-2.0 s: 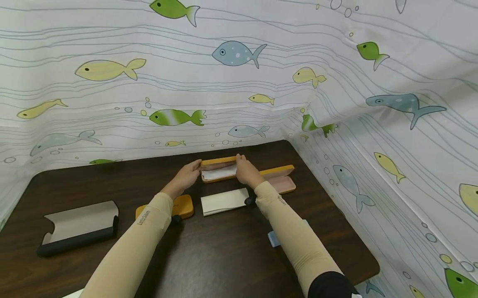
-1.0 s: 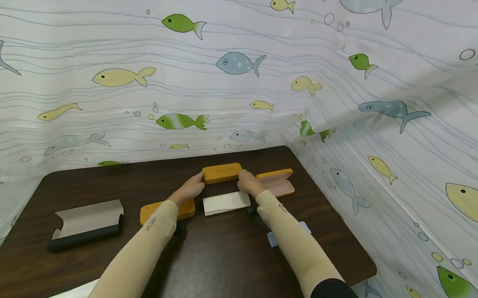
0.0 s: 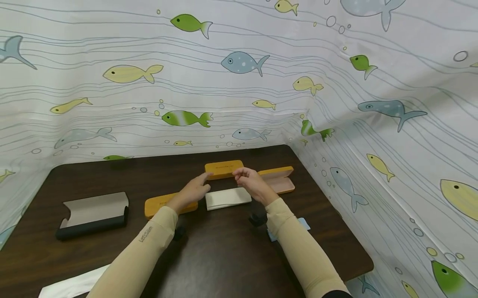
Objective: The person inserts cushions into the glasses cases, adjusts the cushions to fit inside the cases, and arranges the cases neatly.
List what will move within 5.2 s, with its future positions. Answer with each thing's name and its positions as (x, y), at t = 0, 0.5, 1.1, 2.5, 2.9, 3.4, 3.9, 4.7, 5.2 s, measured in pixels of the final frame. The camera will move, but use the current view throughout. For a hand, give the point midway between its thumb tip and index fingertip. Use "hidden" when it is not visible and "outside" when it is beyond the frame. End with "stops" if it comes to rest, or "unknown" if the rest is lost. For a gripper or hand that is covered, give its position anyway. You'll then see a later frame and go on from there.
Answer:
light blue folded cloth: (302, 224) (302, 224) (302, 224) (302, 224) (302, 224) (302, 224) (302, 224) (302, 224) (307, 241)
left hand: (207, 179) (210, 191) (211, 200) (218, 207) (233, 212) (250, 221) (262, 227) (267, 232) (267, 231)
right hand: (231, 179) (232, 187) (231, 196) (231, 199) (251, 200) (271, 203) (282, 209) (297, 216) (297, 220)

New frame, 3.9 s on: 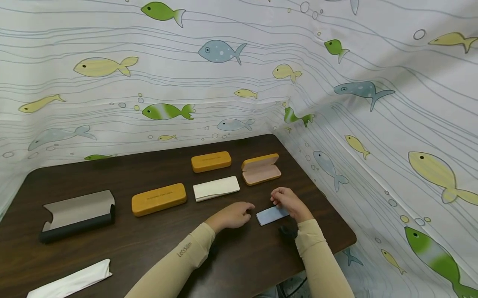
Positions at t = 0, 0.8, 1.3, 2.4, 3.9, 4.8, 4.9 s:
light blue folded cloth: (272, 214) (272, 214) (278, 213) (271, 209) (263, 174) stops
left hand: (249, 214) (255, 219) (254, 218) (251, 213) (244, 175) (242, 171) (241, 171)
right hand: (269, 196) (283, 202) (283, 206) (276, 197) (272, 168) stops

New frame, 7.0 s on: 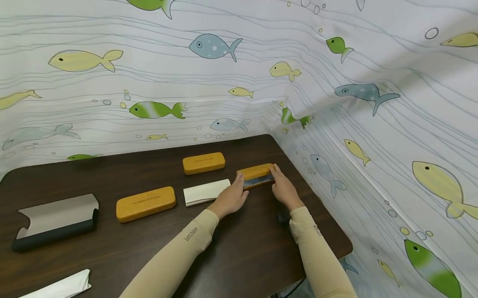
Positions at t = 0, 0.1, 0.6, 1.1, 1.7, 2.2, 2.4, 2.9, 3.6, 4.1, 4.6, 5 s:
left hand: (244, 184) (244, 189) (240, 192) (207, 205) (128, 240) (68, 253) (52, 260) (30, 289) outside outside outside (26, 294)
right hand: (269, 176) (268, 179) (265, 181) (231, 178) (164, 210) (111, 244) (99, 254) (79, 269) (70, 281) (70, 288) (71, 281) (72, 275)

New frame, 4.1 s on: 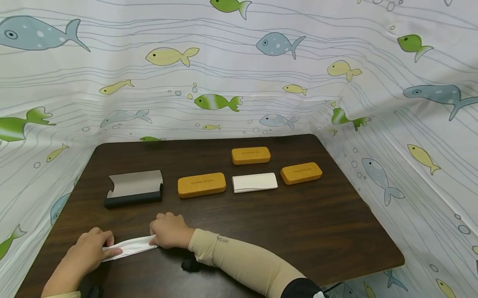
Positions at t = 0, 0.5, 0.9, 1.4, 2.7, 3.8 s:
long white folded cloth: (129, 247) (130, 242) (134, 241) (133, 219) (132, 189) (132, 191)
left hand: (111, 252) (109, 251) (117, 243) (115, 221) (96, 183) (103, 186)
right hand: (145, 245) (148, 239) (147, 235) (148, 215) (150, 181) (145, 184)

